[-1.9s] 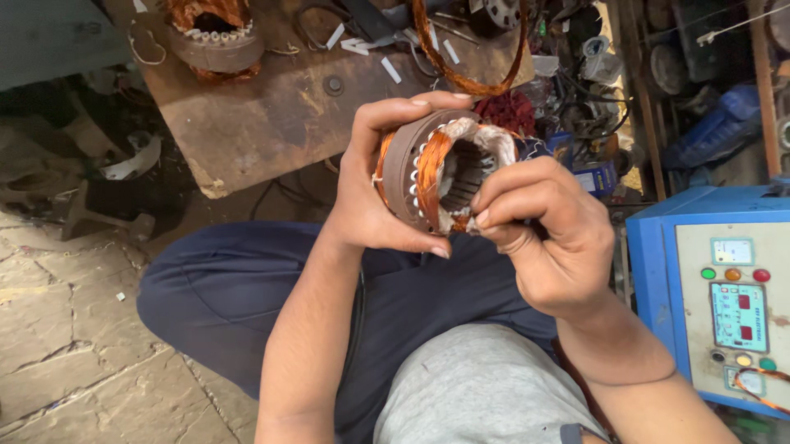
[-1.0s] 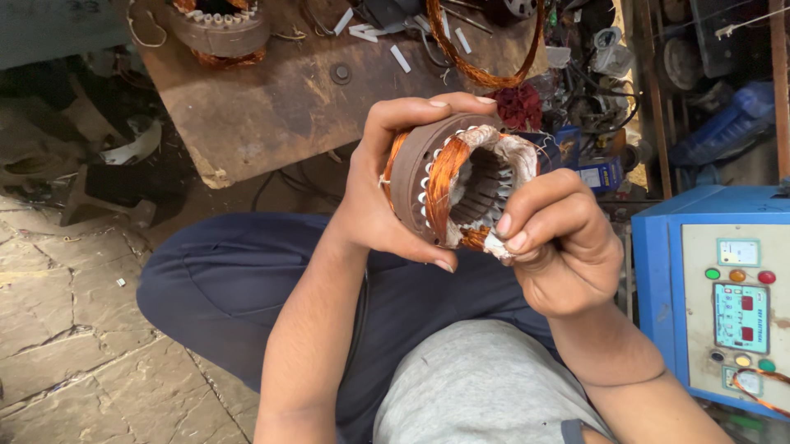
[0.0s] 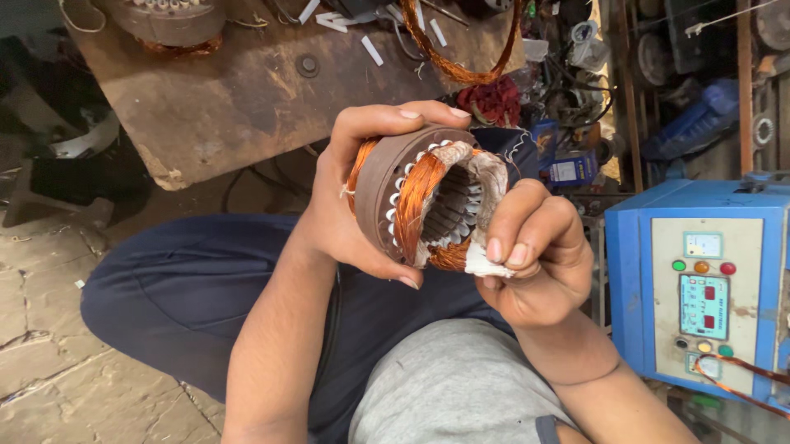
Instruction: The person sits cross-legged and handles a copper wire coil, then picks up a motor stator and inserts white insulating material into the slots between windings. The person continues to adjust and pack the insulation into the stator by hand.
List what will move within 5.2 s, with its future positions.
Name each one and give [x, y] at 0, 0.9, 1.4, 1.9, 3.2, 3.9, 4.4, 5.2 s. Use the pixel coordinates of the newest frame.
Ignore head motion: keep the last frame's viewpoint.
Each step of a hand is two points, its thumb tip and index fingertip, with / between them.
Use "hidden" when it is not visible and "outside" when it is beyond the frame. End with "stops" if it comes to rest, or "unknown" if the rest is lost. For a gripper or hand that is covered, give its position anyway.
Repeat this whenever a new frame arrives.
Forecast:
motor stator with copper windings: [426, 197] [429, 186] [422, 126] [405, 150] [436, 166] [439, 166] [444, 165] [452, 137]
white insulation strip: [489, 228] [486, 230] [458, 174] [457, 205] [515, 214] [520, 209] [522, 195] [505, 170]
left hand: [422, 286]/[406, 125] [393, 274]/[388, 88] [420, 190]/[410, 117] [437, 238]/[411, 144] [450, 233]/[441, 155] [452, 239]/[440, 146] [475, 259]/[436, 119] [461, 229]/[413, 108]
right hand: [518, 263]/[525, 259] [515, 278]/[531, 272] [455, 224]/[464, 210] [460, 261]/[455, 234] [583, 199]/[563, 237] [592, 194]/[568, 220] [515, 216]/[513, 194] [500, 181]/[502, 139]

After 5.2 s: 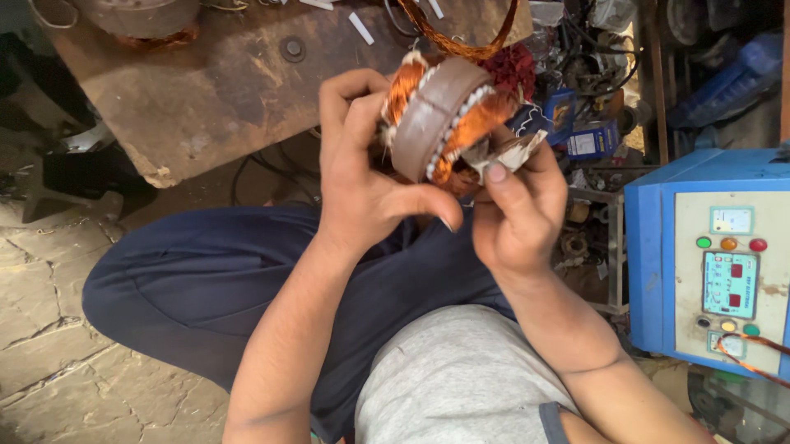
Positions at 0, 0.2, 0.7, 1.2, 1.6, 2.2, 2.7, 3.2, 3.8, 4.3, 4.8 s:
motor stator with copper windings: [444, 121] [433, 95] [423, 100] [432, 115] [439, 117] [392, 92] [356, 81] [393, 84] [442, 117] [393, 86] [389, 108]
white insulation strip: [506, 154] [495, 148] [460, 159] [461, 184] [488, 178] [649, 128] [409, 209] hidden hidden hidden hidden
left hand: [456, 221]/[399, 91] [441, 184]/[367, 68] [421, 159]/[373, 80] [424, 167]/[380, 95] [437, 164]/[388, 92] [390, 150]/[340, 78] [367, 145]/[372, 62] [386, 153]/[356, 57] [437, 170]/[381, 67] [371, 123]/[385, 100] [367, 120]/[371, 112]
right hand: [500, 166]/[502, 119] [478, 156]/[494, 111] [449, 170]/[464, 159] [458, 184]/[475, 186] [490, 177]/[510, 183] [639, 142]/[661, 153] [454, 212]/[429, 202] [480, 155]/[490, 132] [476, 126]/[498, 78] [413, 98]/[438, 80] [394, 120]/[424, 98]

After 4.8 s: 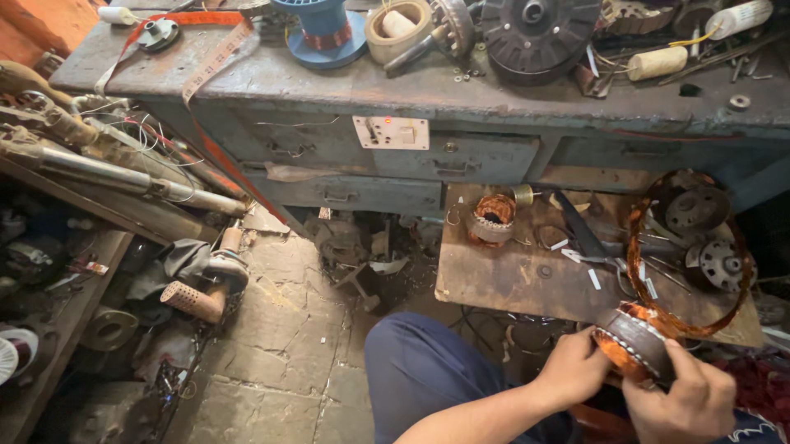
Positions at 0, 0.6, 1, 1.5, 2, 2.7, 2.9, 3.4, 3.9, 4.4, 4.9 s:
motor stator with copper windings: [636, 343] [631, 352] [682, 371] [690, 361] [683, 342] [650, 354] [645, 359] [652, 368] [645, 366] [648, 370] [635, 360]
white insulation strip: hidden hidden hidden hidden hidden [679, 396] [668, 396] [661, 396] [656, 392] [651, 389] [646, 386]
left hand: [614, 340]/[618, 340] [615, 362]/[620, 366] [648, 373]/[635, 360] [649, 376]/[633, 365] [635, 344]/[626, 342] [649, 365]/[624, 318] [641, 361]/[622, 319] [662, 415]/[640, 339] [668, 432]/[640, 345] [672, 440]/[644, 350] [632, 398]/[616, 332]
right hand: [636, 352]/[670, 349] [621, 372]/[657, 369] [672, 394]/[672, 391] [678, 365]/[708, 365] [691, 353]/[728, 350] [649, 367]/[699, 366] [644, 385]/[702, 372] [672, 392]/[691, 384] [670, 394]/[691, 397] [691, 408]/[706, 415] [683, 414]/[690, 409]

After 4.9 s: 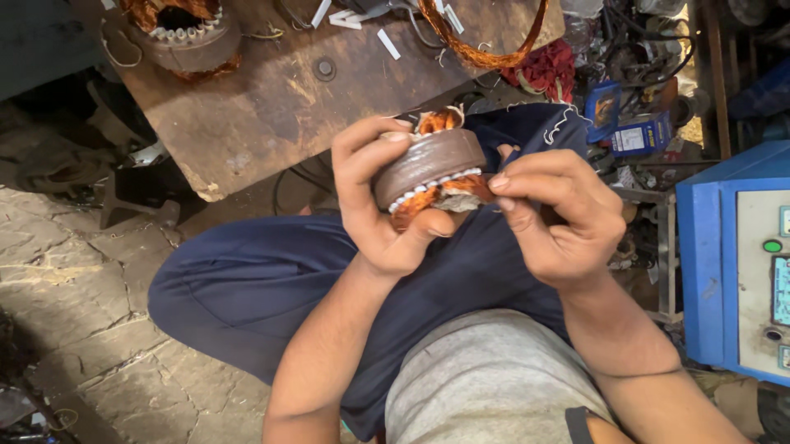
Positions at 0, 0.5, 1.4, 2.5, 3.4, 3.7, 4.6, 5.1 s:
motor stator with copper windings: [432, 170] [399, 151] [408, 149] [380, 137] [381, 149] [380, 160] [391, 155] [387, 148]
white insulation strip: [457, 200] [412, 202] [433, 195] [420, 163] [420, 162] [421, 177] [435, 157] [430, 144]
left hand: [449, 231]/[395, 139] [312, 144]/[361, 102] [356, 160]/[374, 109] [368, 167]/[337, 111] [276, 122]/[318, 93] [285, 130]/[320, 104] [306, 110]/[349, 101] [303, 110]/[340, 95]
right hand: [500, 186]/[505, 181] [500, 191]/[514, 185] [473, 187]/[482, 179] [449, 188]/[470, 137] [430, 206]/[448, 188] [421, 224]/[427, 217] [397, 218]/[405, 204] [399, 201]/[400, 194]

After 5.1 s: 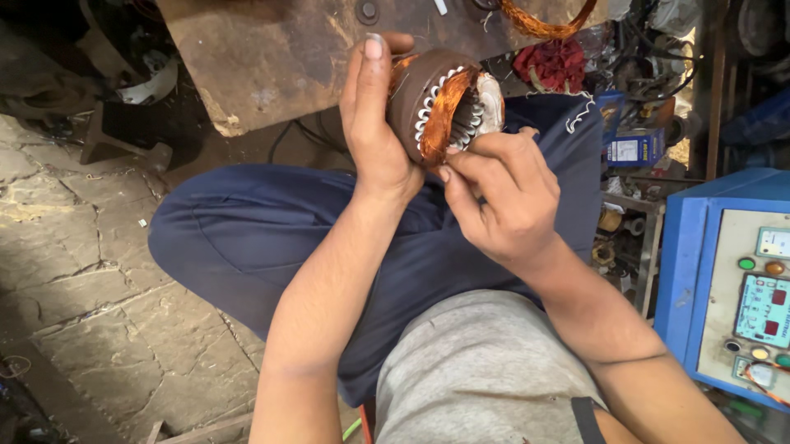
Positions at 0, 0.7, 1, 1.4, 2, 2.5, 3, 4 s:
motor stator with copper windings: [442, 109] [445, 113] [446, 116] [440, 113] [453, 123] [442, 124] [435, 124] [443, 127]
white insulation strip: [488, 111] [487, 122] [492, 125] [481, 119] [506, 116] [488, 149] [475, 166] [480, 178]
left hand: [366, 50]/[403, 44] [372, 59]/[395, 48] [370, 57]/[394, 42] [375, 86]/[368, 44] [404, 109]/[388, 50] [372, 77]/[378, 21] [361, 66]/outside [391, 66]/outside
right hand: [447, 164]/[455, 154] [470, 163]/[478, 158] [473, 170]/[480, 166] [466, 179]/[484, 168] [449, 183]/[455, 170] [451, 193]/[458, 196] [462, 202]/[470, 216] [485, 218]/[490, 228]

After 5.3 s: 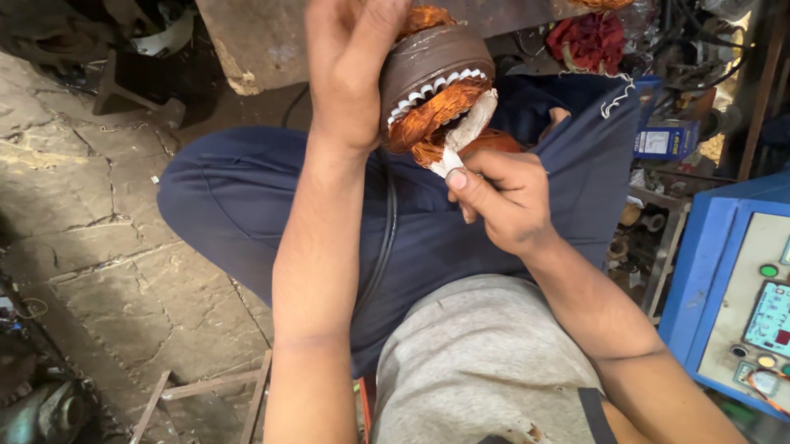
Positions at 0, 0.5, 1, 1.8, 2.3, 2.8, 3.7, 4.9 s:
motor stator with copper windings: [437, 86] [430, 90] [434, 93] [439, 96] [438, 98] [442, 99] [441, 105] [449, 118]
white insulation strip: [462, 136] [468, 149] [485, 155] [498, 161] [506, 163] [512, 166] [526, 172] [551, 178]
left hand: outside/[401, 11] outside/[401, 12] outside/[404, 32] [401, 6]/outside [402, 5]/[409, 3] [405, 11]/[413, 1] [412, 15]/[415, 29] [433, 21]/[438, 50]
right hand: [456, 170]/[458, 195] [487, 178]/[490, 200] [519, 184]/[517, 205] [544, 188]/[541, 210] [553, 187]/[552, 211] [568, 190]/[563, 213] [588, 197]/[580, 221] [619, 195]/[607, 222]

